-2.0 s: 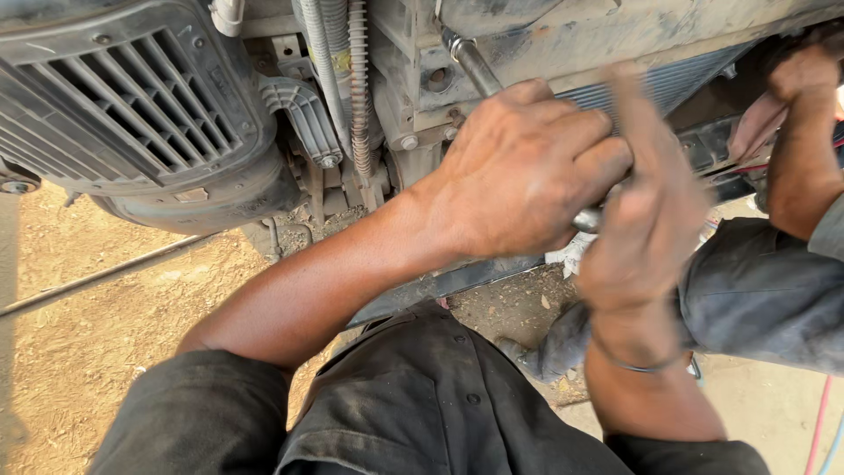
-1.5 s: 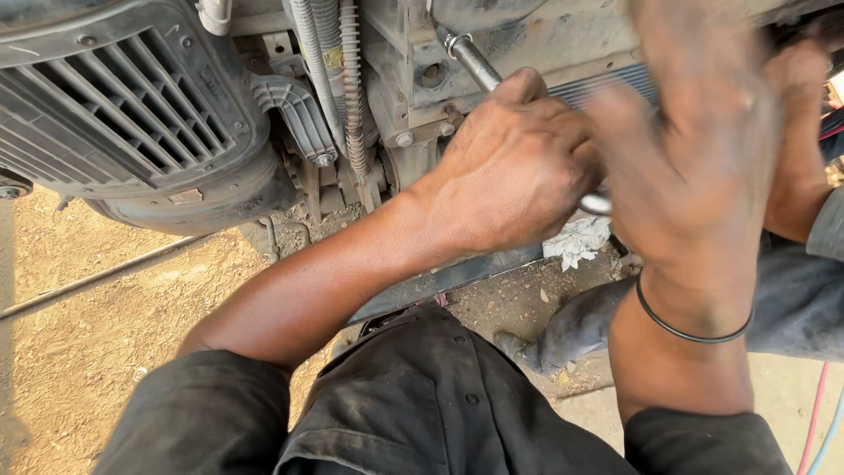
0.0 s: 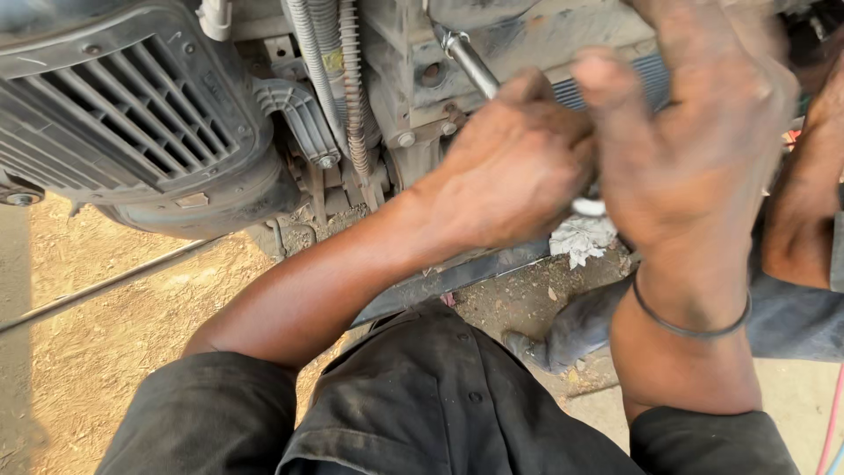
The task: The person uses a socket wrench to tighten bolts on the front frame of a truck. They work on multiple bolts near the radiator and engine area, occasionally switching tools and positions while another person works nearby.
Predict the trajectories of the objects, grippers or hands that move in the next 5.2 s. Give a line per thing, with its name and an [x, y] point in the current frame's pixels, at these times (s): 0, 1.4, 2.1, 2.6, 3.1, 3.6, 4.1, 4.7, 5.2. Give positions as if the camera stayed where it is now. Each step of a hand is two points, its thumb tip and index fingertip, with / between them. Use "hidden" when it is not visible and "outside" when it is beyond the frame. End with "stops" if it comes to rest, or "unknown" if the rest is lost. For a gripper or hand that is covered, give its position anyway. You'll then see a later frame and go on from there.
chrome L-shaped socket wrench: [527, 135] [512, 125] [517, 155] [547, 139] [547, 140] [536, 137] [537, 135] [527, 130] [519, 121]
left hand: [573, 180]/[583, 163] [581, 184]/[581, 153] [555, 189]/[551, 156] [574, 127]/[565, 86] [552, 130]/[544, 105] [569, 133]/[577, 110] [549, 130]/[554, 102] [556, 123]/[553, 81] [600, 143]/[594, 104]
right hand: [589, 78]/[614, 4] [549, 162]/[577, 119] [584, 224]/[650, 115] [536, 191]/[546, 133] [553, 223]/[558, 162] [613, 171]/[630, 117] [541, 188]/[555, 137] [529, 208]/[531, 180] [583, 228]/[558, 218]

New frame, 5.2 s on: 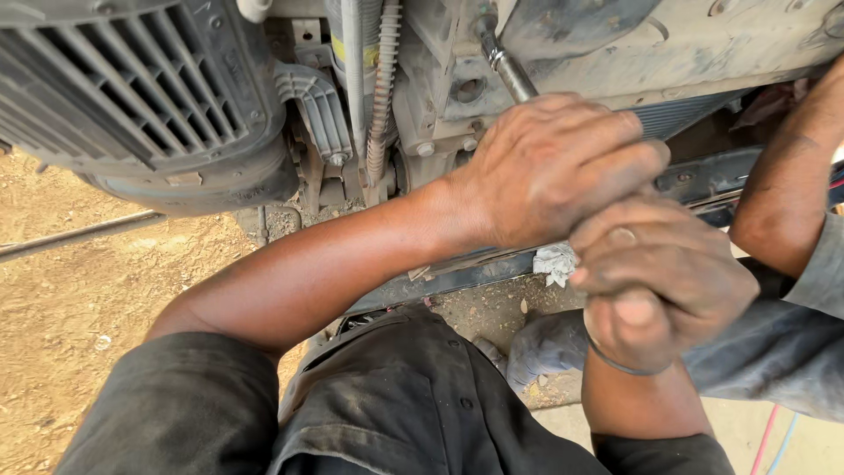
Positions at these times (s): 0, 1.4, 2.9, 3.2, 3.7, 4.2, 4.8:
chrome L-shaped socket wrench: [570, 165] [531, 245] [533, 236] [522, 230] [536, 243] [550, 230] [544, 241]
left hand: [647, 200]/[650, 161] [568, 275]/[559, 248] [553, 297]/[570, 281] [548, 298]/[570, 286] [558, 283]/[569, 268] [570, 277]/[572, 263] [556, 268]/[569, 262]
right hand: [639, 302]/[594, 272] [550, 331]/[548, 313] [599, 261]/[599, 225] [524, 265]/[581, 250] [622, 324]/[610, 232] [575, 236]/[578, 222] [616, 326]/[643, 238]

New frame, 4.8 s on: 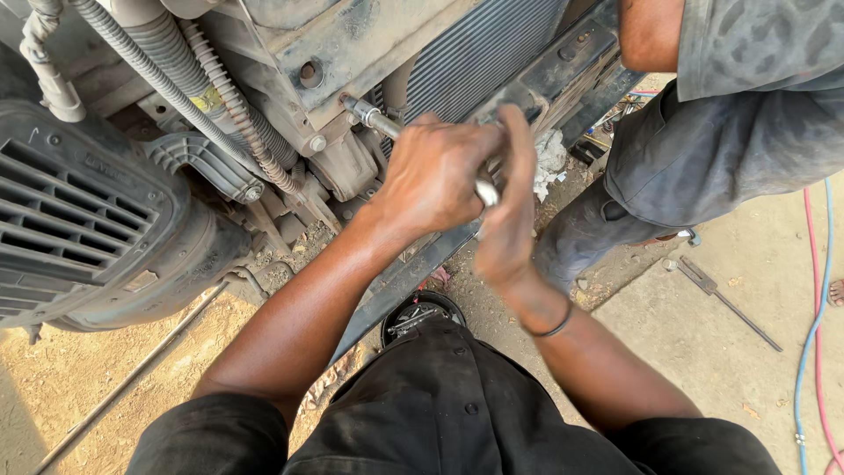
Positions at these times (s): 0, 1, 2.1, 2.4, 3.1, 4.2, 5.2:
left hand: [473, 176]/[479, 164] [478, 184]/[477, 168] [491, 175]/[495, 152] [484, 187]/[488, 175] [488, 184]/[492, 167] [479, 197]/[478, 187] [479, 178]/[478, 168]
right hand: [503, 189]/[502, 108] [458, 221]/[476, 144] [429, 140]/[437, 113] [476, 97]/[486, 110] [446, 110]/[469, 95] [468, 95]/[481, 106] [444, 240]/[478, 148]

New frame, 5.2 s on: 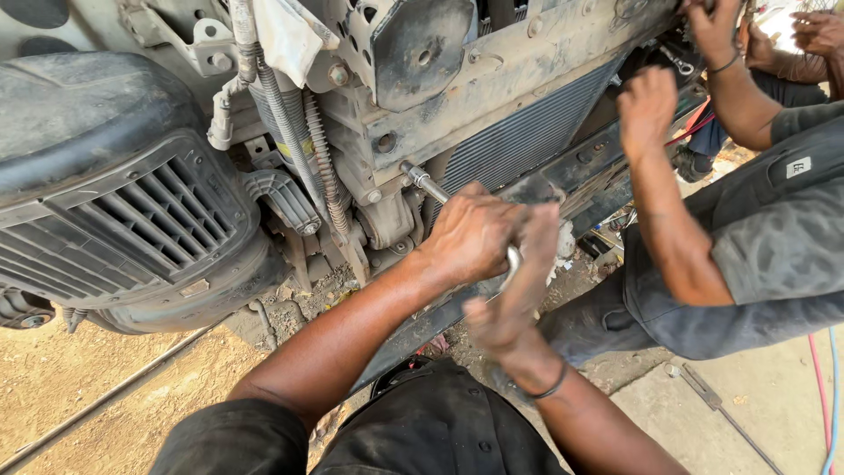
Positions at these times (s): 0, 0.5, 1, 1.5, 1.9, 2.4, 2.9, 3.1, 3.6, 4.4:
left hand: [507, 243]/[507, 234] [521, 239]/[534, 208] [502, 256]/[506, 249] [497, 233]/[484, 222] [491, 221]/[482, 214] [478, 205]/[464, 197] [458, 224]/[452, 214] [461, 228]/[458, 214] [479, 216]/[466, 207] [473, 236]/[474, 209]
right hand: [483, 282]/[518, 213] [462, 208]/[477, 186] [509, 167]/[528, 167] [501, 221]/[517, 204] [475, 258]/[491, 263] [472, 278]/[493, 238] [553, 268]/[499, 263] [481, 277]/[483, 253] [470, 281]/[457, 272] [453, 285]/[451, 274]

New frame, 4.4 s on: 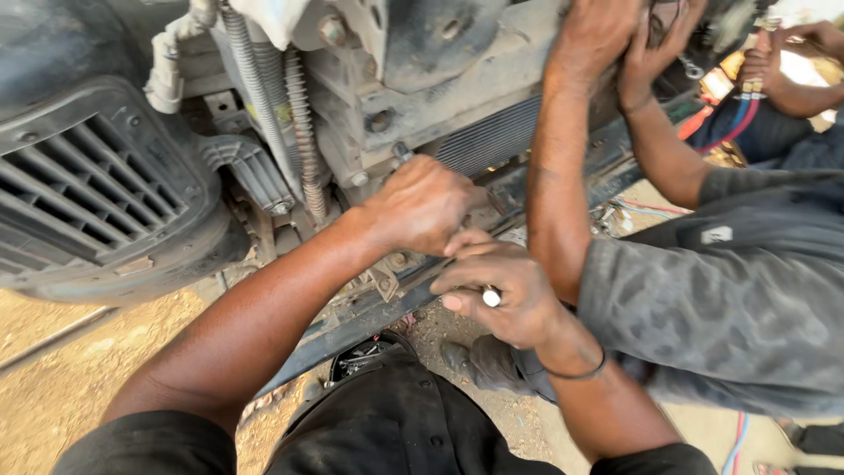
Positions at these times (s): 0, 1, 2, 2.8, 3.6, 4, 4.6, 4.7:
chrome L-shaped socket wrench: [459, 227] [465, 234] [469, 238] [466, 235] [467, 230] [444, 230] [492, 407] [504, 404]
left hand: [469, 240]/[473, 208] [464, 219]/[469, 208] [472, 226]/[474, 211] [466, 253]/[458, 226] [472, 257]/[462, 224] [469, 237]/[431, 218] [459, 406]/[454, 391] [460, 396]/[451, 385]
right hand: [445, 300]/[443, 286] [512, 263]/[521, 254] [465, 268]/[471, 258] [487, 283]/[479, 290] [519, 253]/[493, 241] [463, 287]/[474, 251] outside/[544, 470] outside/[577, 465]

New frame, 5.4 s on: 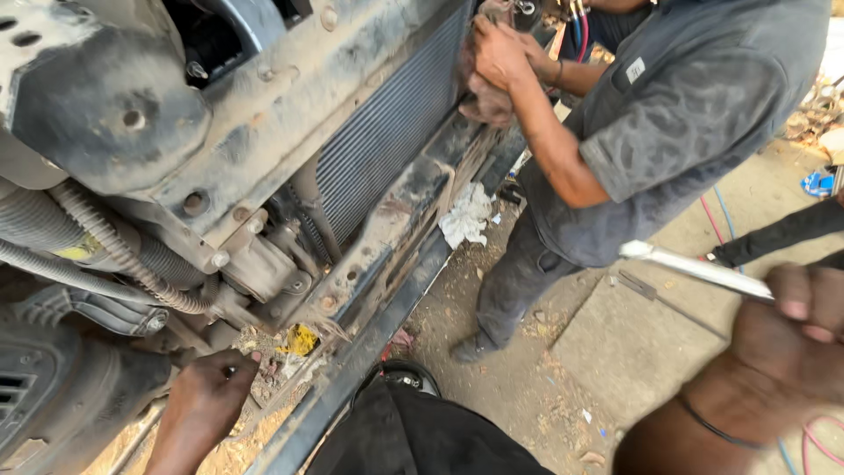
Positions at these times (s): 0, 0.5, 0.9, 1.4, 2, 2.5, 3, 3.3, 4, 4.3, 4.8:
chrome L-shaped socket wrench: [738, 282] [415, 362] [387, 378] [384, 378] [377, 380] [363, 384] [344, 392] [346, 387] [349, 380] [329, 379] [302, 384]
left hand: [281, 347]/[273, 365] [399, 343]/[394, 376] [377, 337]/[393, 365] [366, 322]/[385, 362] [361, 323]/[384, 360] [339, 313]/[368, 361] [326, 318]/[357, 366] [331, 314]/[357, 361] [329, 321]/[367, 334] [293, 311]/[341, 333] [303, 396]/[301, 382]
right hand: [705, 315]/[678, 313] [391, 386]/[406, 359] [373, 407]/[380, 370] [364, 395]/[387, 378] [360, 408]/[384, 375] [342, 385]/[376, 371] [326, 376]/[352, 377] [326, 363]/[352, 373] [345, 338]/[338, 347] [328, 346]/[308, 332] [319, 347]/[340, 376]

